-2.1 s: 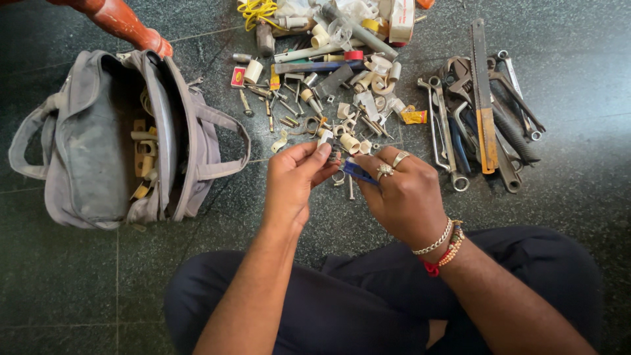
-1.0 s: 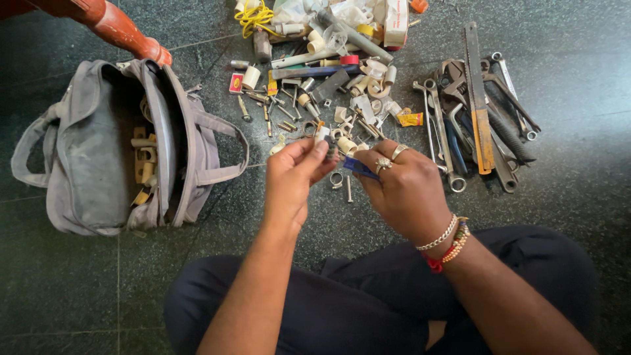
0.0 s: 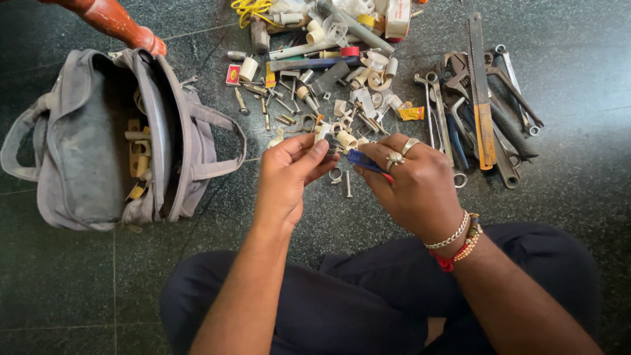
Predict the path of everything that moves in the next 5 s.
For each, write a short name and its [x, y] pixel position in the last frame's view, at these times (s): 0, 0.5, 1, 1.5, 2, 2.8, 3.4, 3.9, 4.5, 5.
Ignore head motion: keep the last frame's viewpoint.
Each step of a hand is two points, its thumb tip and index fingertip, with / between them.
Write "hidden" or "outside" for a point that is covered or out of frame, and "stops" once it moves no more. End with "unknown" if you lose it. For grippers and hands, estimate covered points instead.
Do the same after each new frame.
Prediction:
blue and grey flat-handled screwdriver: [366, 162] [371, 160] [375, 157] [370, 159] [366, 164] [373, 159] [376, 154] [377, 153] [383, 150] [400, 142]
white electrical switch: [324, 137] [322, 137] [317, 132] [322, 134] [324, 137] [325, 133] [330, 132] [335, 134] [338, 135] [329, 140]
left hand: [323, 144]/[330, 137] [323, 142]/[329, 133] [316, 137]/[321, 126] [313, 139]/[323, 135] [321, 143]/[329, 136] [324, 141]/[330, 131] [322, 139]/[337, 134] [325, 139]/[344, 135] [327, 141]/[344, 139] [337, 150]/[332, 122]
right hand: [358, 167]/[360, 149] [357, 170]/[365, 152] [367, 154]/[363, 157] [359, 166]/[362, 142] [359, 170]/[360, 148] [353, 169]/[365, 149] [357, 163]/[367, 141] [361, 158]/[371, 135] [366, 155]/[378, 128] [381, 149]/[391, 124]

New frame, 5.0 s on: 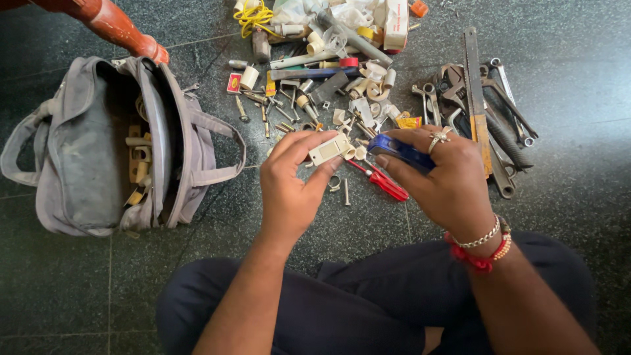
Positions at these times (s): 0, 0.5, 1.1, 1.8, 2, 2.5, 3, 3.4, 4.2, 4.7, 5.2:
blue and grey flat-handled screwdriver: [398, 153] [399, 139] [388, 149] [381, 150] [382, 151] [388, 148] [400, 143] [408, 143] [397, 134] [404, 133] [404, 133]
white electrical switch: [329, 150] [338, 153] [353, 163] [356, 165] [357, 167] [356, 164] [365, 159] hidden hidden hidden hidden
left hand: [337, 160]/[332, 133] [343, 164]/[339, 136] [352, 175]/[350, 144] [353, 175]/[348, 136] [354, 174]/[349, 136] [354, 172]/[347, 135] [361, 172]/[355, 149] [232, 112]/[241, 108] [287, 99]/[286, 102] [300, 146]/[286, 133] [321, 113]/[322, 121]
right hand: [380, 159]/[390, 135] [379, 143]/[392, 129] [365, 165]/[366, 155] [358, 170]/[366, 155] [357, 171]/[364, 153] [372, 167]/[370, 153] [384, 156]/[386, 146] [394, 140]/[390, 138] [385, 141]/[385, 138] [388, 139]/[390, 141] [384, 142]/[387, 143]

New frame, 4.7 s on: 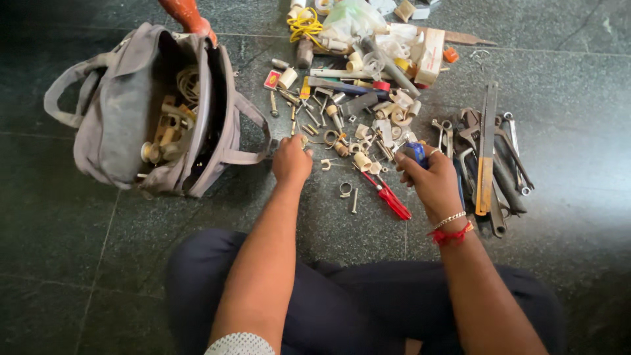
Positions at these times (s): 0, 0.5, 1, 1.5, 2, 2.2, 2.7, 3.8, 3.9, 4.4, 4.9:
blue and grey flat-handled screwdriver: [413, 155] [413, 156] [410, 156] [416, 151] [423, 146] [421, 143] [443, 138] [427, 155] [428, 156] [418, 154] [425, 155]
metal hose clamp: [345, 189] [345, 189] [345, 189] [345, 189] [367, 174] [378, 167] [408, 145] [408, 135] [409, 135] [406, 137] [401, 140]
left hand: [310, 152]/[300, 138] [339, 124]/[337, 132] [222, 87]/[227, 80] [350, 129]/[340, 128] [367, 185]/[354, 171] [365, 160]/[352, 158] [397, 135]/[405, 146] [402, 125]/[408, 126] [402, 127]/[406, 127] [406, 136]/[406, 132] [403, 132]/[400, 136]
right hand: [398, 157]/[399, 161] [394, 160]/[396, 162] [394, 158]/[396, 160] [402, 155]/[404, 158] [405, 149]/[411, 152] [404, 147]/[409, 151] [420, 145]/[425, 140] [412, 156]/[414, 173] [417, 154]/[409, 168] [425, 150]/[412, 170] [408, 156]/[427, 152]

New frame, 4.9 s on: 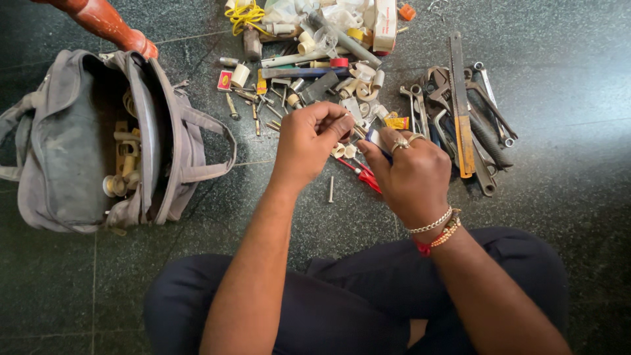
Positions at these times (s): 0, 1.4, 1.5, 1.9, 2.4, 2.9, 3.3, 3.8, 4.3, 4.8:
blue and grey flat-handled screwdriver: [378, 140] [370, 165] [370, 164] [362, 149] [356, 142] [378, 161] [364, 146] [384, 159] [380, 166] [371, 145]
left hand: [352, 117]/[351, 122] [344, 124]/[347, 120] [344, 123]/[346, 122] [345, 128]/[343, 130] [340, 121]/[333, 124] [345, 122]/[346, 121] [345, 124]/[342, 129] [352, 121]/[352, 117] [348, 127]/[349, 127] [346, 126]/[344, 128]
right hand: [359, 144]/[380, 136] [364, 140]/[346, 163] [362, 136]/[345, 165] [350, 155]/[362, 170] [342, 150]/[358, 142] [370, 140]/[364, 147] [354, 151]/[366, 142] [378, 133]/[365, 150] [370, 142]/[367, 157] [354, 149]/[375, 143]

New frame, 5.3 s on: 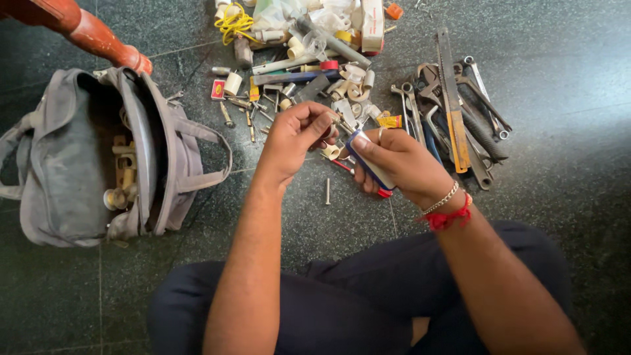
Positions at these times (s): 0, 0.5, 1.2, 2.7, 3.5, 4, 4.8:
blue and grey flat-handled screwdriver: [370, 161] [372, 166] [363, 150] [375, 160] [376, 162] [366, 144] [374, 164]
left hand: [328, 116]/[334, 119] [338, 122]/[341, 122] [338, 129]/[335, 135] [331, 119]/[335, 121] [336, 125]/[338, 125] [335, 126]/[335, 132] [339, 129]/[339, 129]
right hand: [360, 141]/[351, 158] [360, 141]/[347, 164] [352, 155]/[360, 169] [362, 140]/[356, 149] [361, 139]/[353, 154] [348, 150]/[359, 142] [364, 142]/[354, 158]

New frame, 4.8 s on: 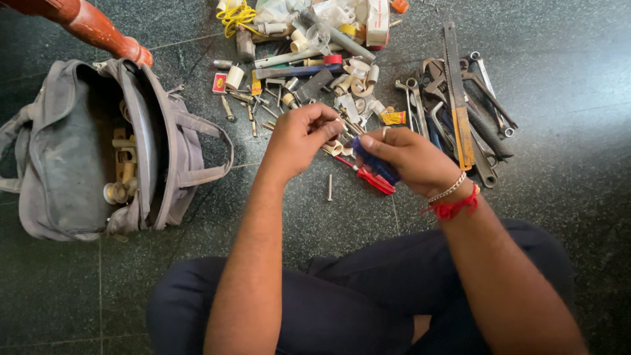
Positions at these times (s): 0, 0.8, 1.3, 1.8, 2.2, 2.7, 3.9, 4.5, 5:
blue and grey flat-handled screwdriver: [375, 161] [359, 147] [351, 141] [364, 134] [359, 129] [359, 137] [368, 138] [353, 138] [358, 146]
metal hose clamp: [338, 128] [334, 134] [333, 131] [332, 118] [333, 118] [336, 125] [334, 130] [327, 135] [328, 132]
left hand: [339, 126]/[340, 125] [338, 122]/[338, 128] [338, 118]/[333, 126] [332, 114]/[337, 115] [332, 114]/[337, 115] [336, 122]/[339, 120] [338, 126]/[337, 127] [330, 125]/[328, 138] [333, 127]/[330, 130]
right hand: [365, 139]/[355, 155] [344, 155]/[360, 145] [341, 149]/[354, 135] [352, 142]/[356, 124] [357, 132]/[356, 125] [360, 135]/[354, 151] [351, 144]/[368, 134] [350, 145]/[360, 140] [336, 158]/[354, 142]

